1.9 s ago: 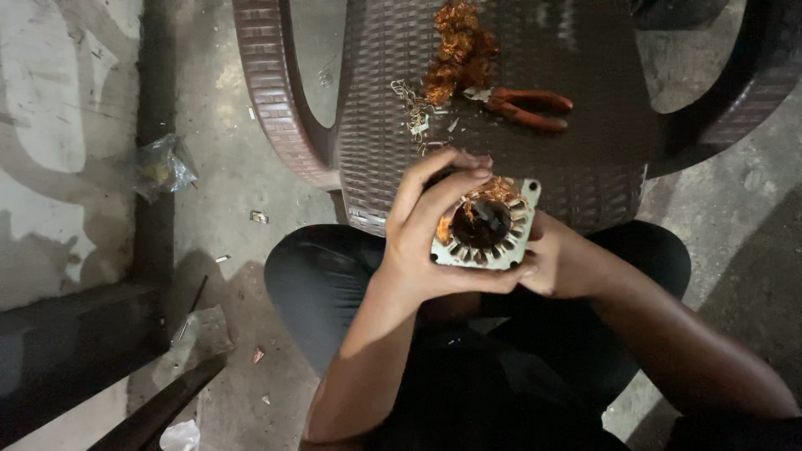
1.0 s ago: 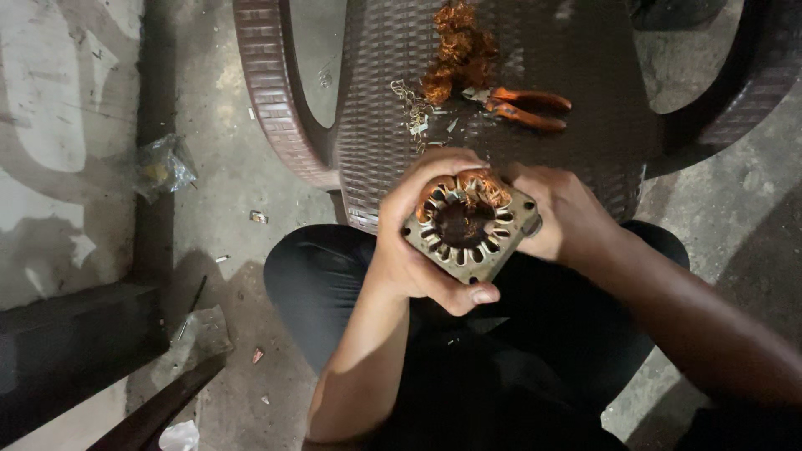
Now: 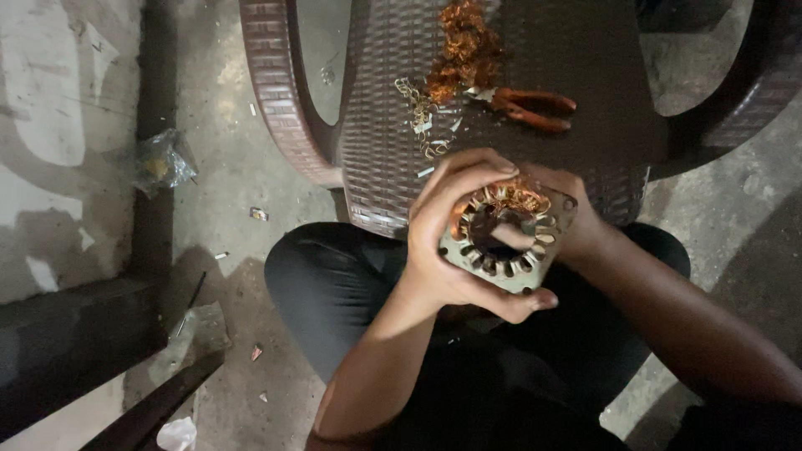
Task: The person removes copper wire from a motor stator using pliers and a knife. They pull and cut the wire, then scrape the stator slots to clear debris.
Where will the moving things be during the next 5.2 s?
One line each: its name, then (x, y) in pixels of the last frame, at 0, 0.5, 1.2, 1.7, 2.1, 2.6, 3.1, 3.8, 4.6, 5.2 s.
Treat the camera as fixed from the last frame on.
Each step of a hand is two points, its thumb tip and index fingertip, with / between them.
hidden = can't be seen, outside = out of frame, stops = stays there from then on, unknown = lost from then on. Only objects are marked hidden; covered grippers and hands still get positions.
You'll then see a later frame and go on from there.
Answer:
square motor stator with copper windings: (506, 234) (493, 229) (482, 223) (515, 251) (521, 253) (520, 261) (517, 269) (489, 249) (512, 257) (510, 274)
dark-handled metal pliers: hidden hidden (580, 226) (618, 207) (619, 209) (617, 218) (619, 230) (570, 279) (508, 251) (499, 265)
left hand: (544, 300)/(506, 178) (539, 293)/(496, 169) (528, 268)/(478, 171) (554, 295)/(520, 201) (558, 293)/(528, 205) (555, 289)/(534, 213) (565, 298)/(520, 225) (546, 312)/(469, 198) (556, 323)/(495, 213) (565, 331)/(506, 230)
right hand: (488, 231)/(488, 198) (478, 235)/(479, 198) (584, 266)/(587, 212) (659, 226)/(657, 156) (646, 228)/(661, 147) (665, 209)/(712, 200) (669, 190)/(682, 162) (570, 314)/(541, 269) (515, 314)/(508, 270) (509, 318)/(487, 283)

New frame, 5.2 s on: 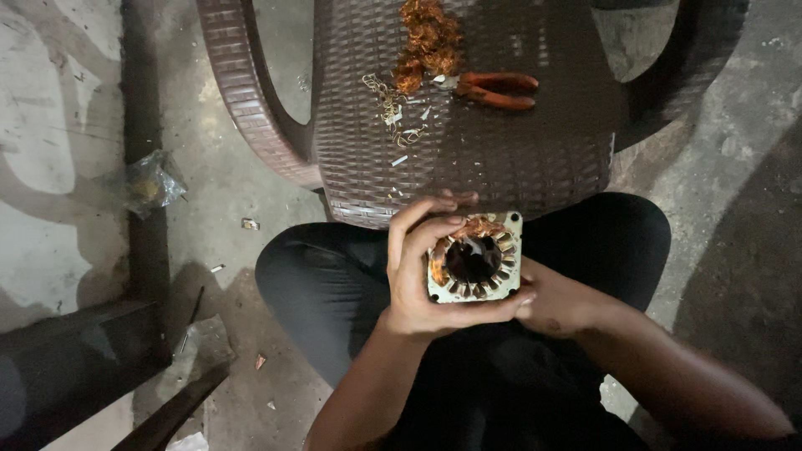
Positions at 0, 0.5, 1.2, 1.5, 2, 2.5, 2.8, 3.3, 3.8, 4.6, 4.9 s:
square motor stator with copper windings: (474, 258) (470, 261) (453, 271) (450, 270) (451, 241) (447, 234) (443, 230) (452, 226) (446, 226) (447, 234) (450, 231)
dark-handled metal pliers: (477, 253) (492, 252) (515, 251) (512, 236) (512, 234) (466, 232) (453, 230) (457, 231) (459, 232) (467, 241) (472, 239)
left hand: (533, 309)/(462, 215) (515, 313)/(469, 211) (478, 337)/(460, 225) (464, 342)/(456, 226) (496, 292)/(445, 187) (500, 272)/(428, 193) (498, 267)/(421, 188) (505, 271)/(429, 188) (501, 264)/(435, 186) (501, 275)/(428, 186) (503, 272)/(431, 185)
right hand: (492, 305)/(468, 272) (475, 302)/(462, 268) (495, 267)/(494, 235) (497, 243)/(488, 201) (482, 259)/(466, 220) (483, 294)/(457, 264) (473, 283)/(439, 261) (455, 274)/(430, 249) (456, 274)/(437, 245) (465, 283)/(453, 271) (470, 289)/(458, 277)

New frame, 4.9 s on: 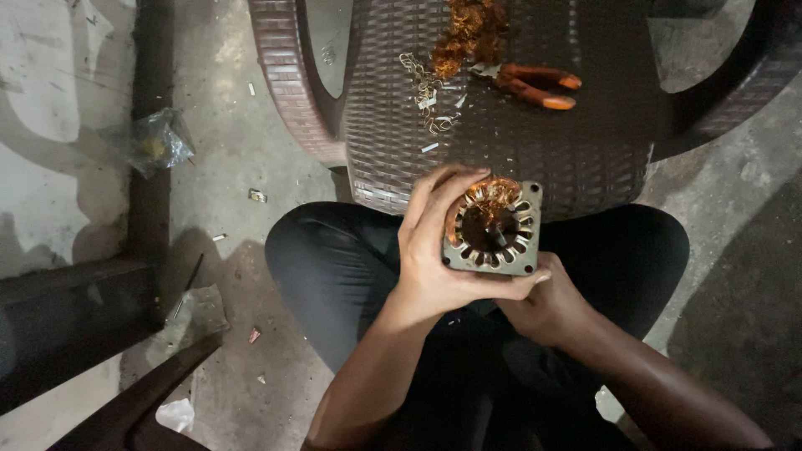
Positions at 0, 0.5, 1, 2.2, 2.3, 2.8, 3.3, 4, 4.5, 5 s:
square motor stator with copper windings: (493, 227) (494, 222) (455, 216) (502, 325) (505, 326) (517, 308) (509, 274) (499, 277) (495, 281) (498, 292)
dark-handled metal pliers: (499, 237) (493, 238) (563, 280) hidden hidden hidden hidden hidden (500, 283) hidden
left hand: (542, 274)/(480, 177) (539, 276)/(471, 169) (459, 276)/(429, 176) (514, 376)/(542, 324) (512, 379)/(544, 334) (524, 337)/(549, 351) (510, 360)/(482, 202) (509, 337)/(485, 229) (516, 341)/(476, 234) (506, 360)/(488, 246)
right hand: (492, 288)/(481, 273) (492, 293)/(474, 260) (569, 318)/(528, 252) (504, 374)/(478, 355) (503, 373)/(477, 363) (487, 349)/(475, 328) (498, 322)/(488, 285) (495, 320)/(485, 286) (502, 336)/(487, 309) (492, 344)/(472, 301)

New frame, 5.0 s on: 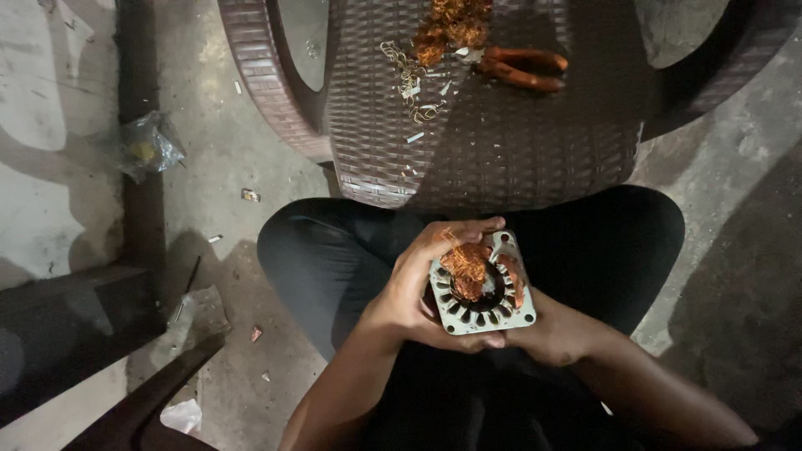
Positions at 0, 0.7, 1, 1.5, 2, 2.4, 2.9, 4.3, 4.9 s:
square motor stator with copper windings: (482, 283) (481, 275) (466, 262) (475, 269) (482, 284) (485, 281) (471, 285) (474, 264) (480, 282)
left hand: (494, 351)/(469, 238) (504, 325)/(472, 226) (486, 311)/(464, 211) (486, 325)/(470, 222) (501, 343)/(479, 235) (498, 341)/(479, 231) (488, 339)/(475, 237) (513, 303)/(450, 225) (504, 334)/(473, 234)
right hand: (484, 333)/(463, 290) (471, 300)/(472, 273) (470, 279)/(474, 241) (483, 265)/(486, 236) (495, 324)/(479, 281) (486, 325)/(474, 279) (480, 307)/(476, 263) (462, 294)/(463, 248) (481, 275)/(471, 248)

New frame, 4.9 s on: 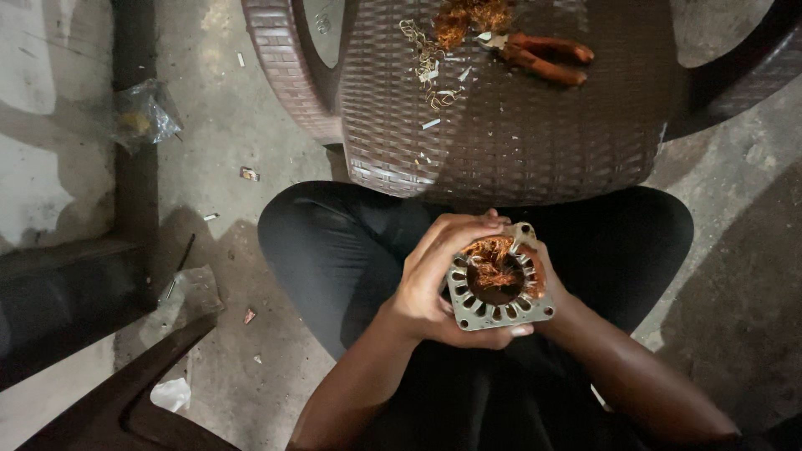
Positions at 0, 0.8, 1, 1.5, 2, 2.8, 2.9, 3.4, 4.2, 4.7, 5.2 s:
square motor stator with copper windings: (499, 279) (498, 280) (496, 281) (499, 277) (500, 280) (489, 288) (490, 286) (501, 296) (478, 286) (457, 223) (459, 221)
dark-handled metal pliers: hidden hidden hidden (511, 268) (506, 266) hidden hidden hidden hidden (499, 256) (507, 269)
left hand: (519, 333)/(496, 230) (512, 342)/(495, 237) (516, 340)/(489, 237) (513, 324)/(501, 237) (512, 332)/(506, 232) (502, 349)/(500, 237) (504, 348)/(502, 237) (514, 344)/(506, 254) (479, 345)/(482, 234) (413, 232)/(463, 198) (425, 242)/(463, 194)
right hand: (489, 269)/(480, 241) (473, 308)/(466, 259) (488, 320)/(479, 262) (499, 314)/(486, 269) (479, 318)/(475, 274) (488, 267)/(494, 249) (489, 265)/(494, 248) (504, 331)/(484, 273) (480, 304)/(483, 255) (486, 264)/(493, 215) (496, 298)/(479, 251)

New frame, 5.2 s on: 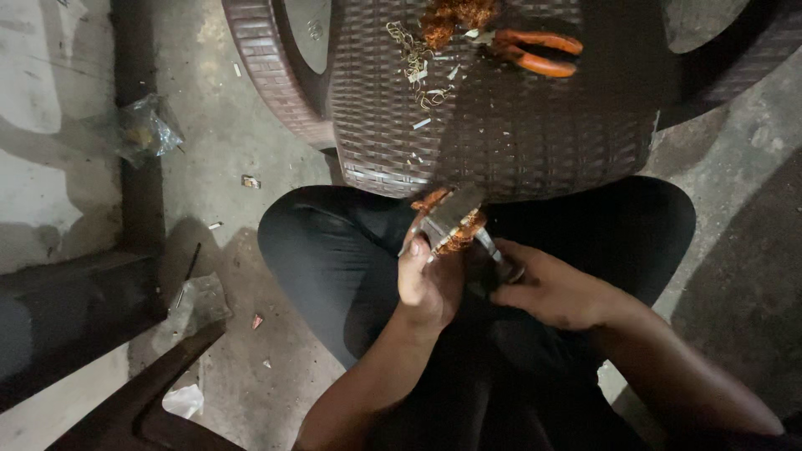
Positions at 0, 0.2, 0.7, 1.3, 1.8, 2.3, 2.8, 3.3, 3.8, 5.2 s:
square motor stator with copper windings: (449, 220) (451, 223) (446, 242) (432, 246) (434, 250) (441, 265) (444, 253) (436, 243) (435, 241) (409, 216)
dark-handled metal pliers: (504, 267) (508, 264) (499, 275) (485, 274) (505, 288) (500, 291) (495, 282) (481, 283) (480, 284) (528, 124)
left hand: (414, 242)/(453, 193) (421, 242)/(450, 191) (459, 264)/(468, 209) (376, 234)/(416, 197) (379, 262)/(417, 212) (425, 296)/(446, 230) (401, 268)/(429, 213) (390, 249)/(415, 200) (376, 259)/(418, 200) (346, 197)/(405, 161)
right hand: (493, 296)/(476, 250) (497, 295)/(479, 263) (486, 305)/(482, 274) (477, 289)/(494, 253) (486, 313)/(467, 258) (493, 329)/(472, 290) (480, 311)/(480, 297) (474, 304)/(478, 259) (469, 308)/(464, 266) (522, 153)/(559, 90)

